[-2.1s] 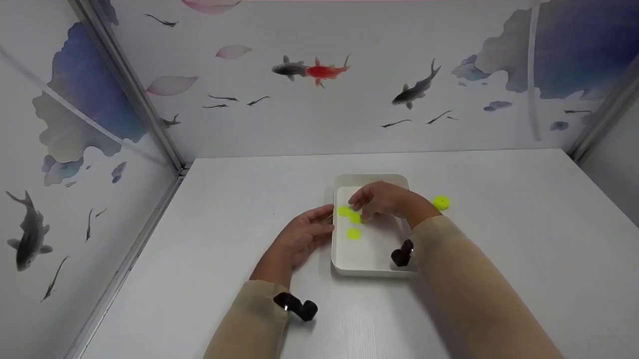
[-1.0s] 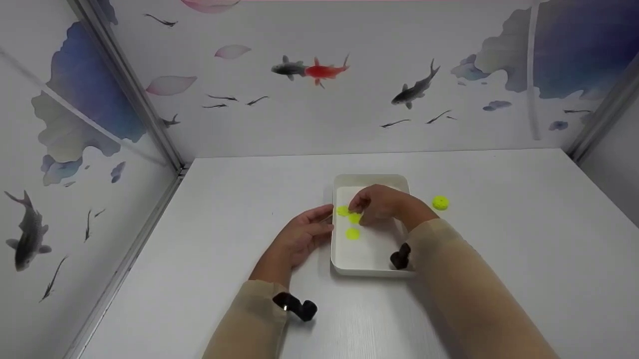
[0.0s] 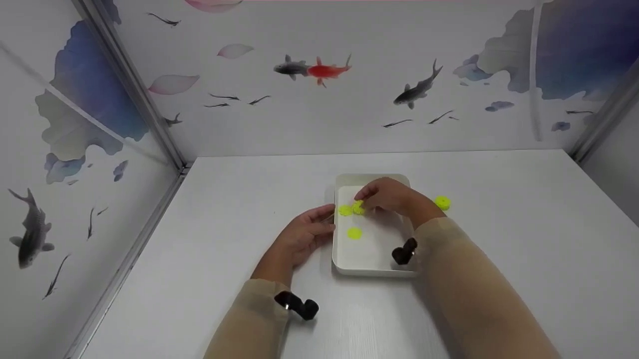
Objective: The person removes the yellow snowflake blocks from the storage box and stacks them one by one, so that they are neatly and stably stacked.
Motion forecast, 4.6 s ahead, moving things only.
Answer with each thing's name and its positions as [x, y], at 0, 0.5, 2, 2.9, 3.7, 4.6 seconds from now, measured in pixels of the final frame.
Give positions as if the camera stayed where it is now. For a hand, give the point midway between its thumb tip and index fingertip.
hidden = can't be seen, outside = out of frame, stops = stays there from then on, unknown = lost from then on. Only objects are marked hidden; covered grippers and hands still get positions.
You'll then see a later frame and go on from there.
yellow snowflake block: [358, 207] [375, 186] [445, 197] stops
right hand: [364, 205] [382, 183] [453, 193] [453, 197] [454, 193] [409, 185]

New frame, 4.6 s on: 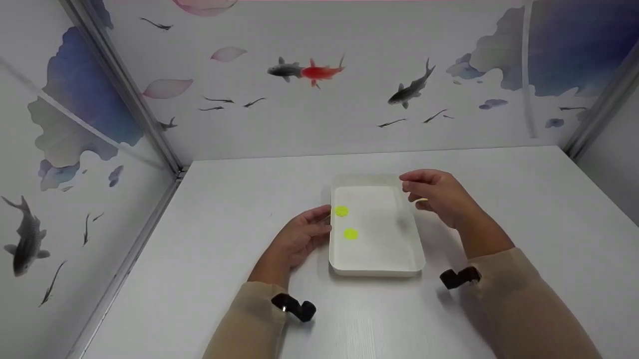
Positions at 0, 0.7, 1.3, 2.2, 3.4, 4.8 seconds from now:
yellow snowflake block: [350, 234] [350, 234] [350, 234] [350, 234] [352, 225] [426, 179]
right hand: [404, 184] [359, 192] [351, 214] [357, 233] [356, 217] [432, 175]

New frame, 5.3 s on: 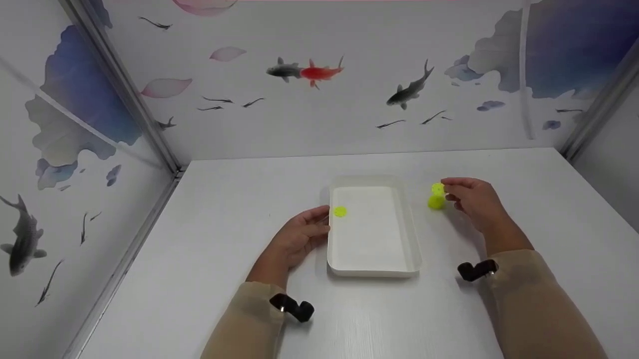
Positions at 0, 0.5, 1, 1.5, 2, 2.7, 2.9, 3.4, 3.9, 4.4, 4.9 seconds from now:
right hand: [445, 185] [447, 192] [446, 194] [446, 194] [437, 183] [389, 182] [371, 179] [349, 177] [346, 197] [347, 209] [346, 213]

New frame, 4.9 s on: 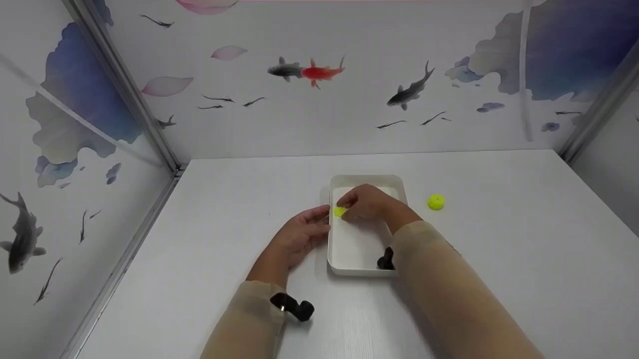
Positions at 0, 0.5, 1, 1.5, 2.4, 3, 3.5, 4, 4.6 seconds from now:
yellow snowflake block: [339, 211] [341, 211] [342, 205] [356, 169] [433, 174] [441, 187] [441, 194] [438, 197] [437, 199]
right hand: [346, 213] [348, 211] [348, 202] [362, 168] [439, 170] [447, 184] [449, 192] stops

